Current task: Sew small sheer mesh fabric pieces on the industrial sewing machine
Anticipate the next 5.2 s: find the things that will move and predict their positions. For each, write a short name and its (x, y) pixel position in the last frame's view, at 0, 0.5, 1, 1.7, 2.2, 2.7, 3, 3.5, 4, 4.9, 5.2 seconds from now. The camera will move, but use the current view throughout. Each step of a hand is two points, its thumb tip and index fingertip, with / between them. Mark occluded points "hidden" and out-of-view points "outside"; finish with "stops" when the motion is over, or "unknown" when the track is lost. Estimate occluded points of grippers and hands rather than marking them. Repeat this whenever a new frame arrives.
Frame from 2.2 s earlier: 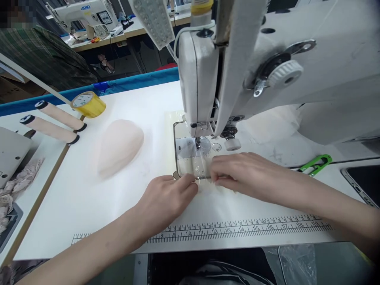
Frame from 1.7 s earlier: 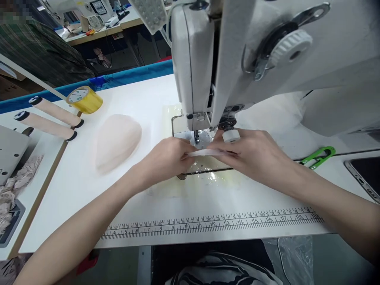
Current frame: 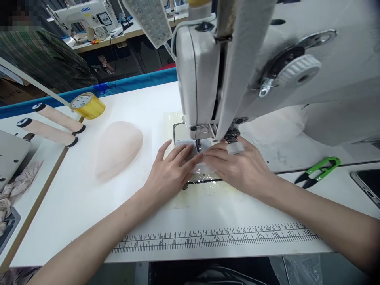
left hand: (192, 165)/(203, 154) (192, 178)/(205, 167) (193, 172)/(203, 161) (194, 168)/(202, 158) (194, 167)/(201, 155) (194, 168)/(202, 152) (197, 170)/(196, 147) (193, 167)/(194, 154) (189, 163)/(201, 155) (209, 183)/(206, 156) (209, 183)/(205, 155)
right hand: (216, 155)/(208, 158) (215, 163)/(211, 171) (217, 158)/(208, 165) (216, 157)/(207, 160) (218, 153)/(207, 157) (216, 153)/(207, 155) (217, 154)/(209, 156) (215, 161)/(207, 169) (215, 162)/(209, 167) (218, 154)/(216, 159) (218, 153)/(212, 156)

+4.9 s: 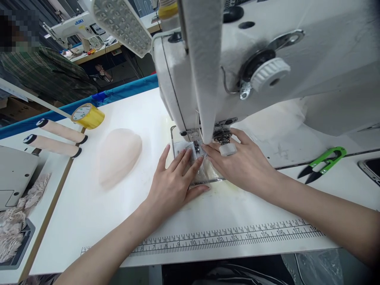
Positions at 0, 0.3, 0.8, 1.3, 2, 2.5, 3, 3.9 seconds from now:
sheer mesh fabric piece: (202, 162) (202, 161) (200, 165) (200, 161) (198, 158) (196, 156) (196, 159) (193, 167)
left hand: (209, 184)/(203, 157) (208, 184)/(203, 156) (198, 183)/(201, 171) (195, 181)/(202, 169) (194, 176)/(201, 164) (196, 172)/(199, 158) (198, 175)/(196, 157) (204, 190)/(197, 174)
right hand: (216, 154)/(215, 159) (216, 153)/(211, 156) (206, 187)/(209, 170) (210, 172)/(208, 177) (211, 164)/(205, 168) (212, 161)/(201, 161) (203, 166)/(201, 156) (210, 168)/(192, 164)

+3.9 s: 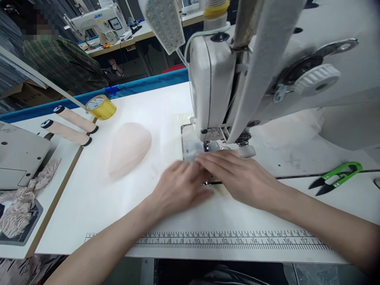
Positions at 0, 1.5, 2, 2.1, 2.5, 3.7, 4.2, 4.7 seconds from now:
sheer mesh fabric piece: (203, 166) (204, 185) (206, 181) (206, 180) (207, 181) (207, 172) (214, 169) (214, 166)
left hand: (212, 189)/(206, 173) (200, 179)/(201, 174) (199, 177)/(207, 176) (199, 176)/(206, 175) (200, 177)/(207, 175) (207, 175)/(207, 167) (209, 179)/(214, 170) (210, 178)/(214, 163)
right hand: (220, 169)/(202, 163) (209, 177)/(209, 182) (215, 177)/(212, 179) (214, 177)/(210, 175) (217, 178)/(210, 178) (214, 164)/(214, 170) (223, 162)/(214, 159) (220, 159)/(217, 158)

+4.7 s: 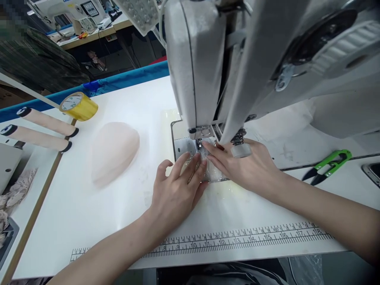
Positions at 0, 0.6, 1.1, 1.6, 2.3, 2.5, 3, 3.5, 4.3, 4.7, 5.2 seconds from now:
sheer mesh fabric piece: (208, 165) (208, 164) (207, 163) (210, 165) (137, 182) hidden hidden hidden hidden hidden hidden
left hand: (204, 178)/(207, 162) (204, 176)/(206, 161) (202, 174)/(205, 157) (202, 174)/(205, 157) (152, 173)/(154, 163) (182, 173)/(186, 155) (206, 158)/(195, 166) (204, 194)/(200, 198) (221, 214)/(234, 210) (206, 174)/(209, 176) (194, 149)/(194, 152)
right hand: (213, 157)/(211, 155) (214, 153)/(208, 146) (214, 159)/(212, 156) (218, 162)/(213, 158) (199, 229)/(185, 212) (221, 229)/(205, 220) (251, 251)/(235, 245) (215, 190)/(205, 185) (226, 213)/(238, 222) (215, 175)/(221, 180) (214, 155)/(227, 161)

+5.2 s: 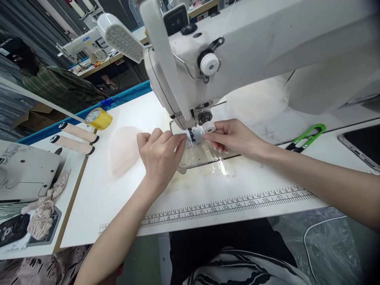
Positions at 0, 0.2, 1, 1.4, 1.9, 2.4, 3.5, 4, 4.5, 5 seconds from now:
green thread snips: (306, 138) (306, 138) (306, 138) (306, 138) (306, 138) (306, 138) (306, 138) (311, 141) (313, 144) (304, 143)
left hand: (183, 135)/(185, 138) (182, 134)/(185, 138) (183, 132)/(186, 137) (184, 131)/(185, 137) (187, 131)/(185, 137) (187, 130)/(185, 138) (209, 159)/(215, 157) (203, 155)/(207, 161) (205, 157)/(208, 161) (208, 161)/(210, 155)
right hand: (199, 138)/(210, 142) (201, 138)/(212, 143) (201, 139)/(210, 143) (203, 140)/(211, 144) (195, 136)/(199, 134) (192, 135)/(197, 133) (227, 159)/(231, 169) unknown

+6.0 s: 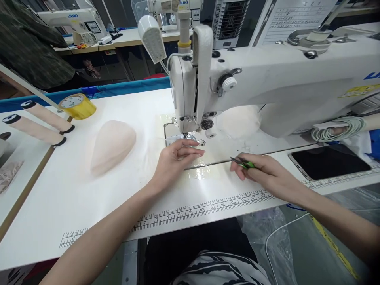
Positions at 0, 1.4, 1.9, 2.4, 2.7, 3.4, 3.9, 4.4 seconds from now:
green thread snips: (244, 163) (216, 159) (220, 149) (214, 152) (208, 148) (262, 154) (264, 150) (259, 153)
left hand: (199, 153)/(198, 146) (197, 153)/(197, 140) (197, 155)/(199, 147) (193, 152)/(198, 152) (192, 152)/(196, 154) (181, 144)/(185, 145) (179, 142)/(184, 143) (179, 138)/(181, 142)
right hand: (244, 166)/(233, 172) (206, 154)/(197, 155) (203, 149)/(201, 150) (196, 156)/(192, 151) (190, 154)/(191, 154) (269, 160)/(257, 145) (266, 153)/(266, 147) (206, 143)/(203, 144)

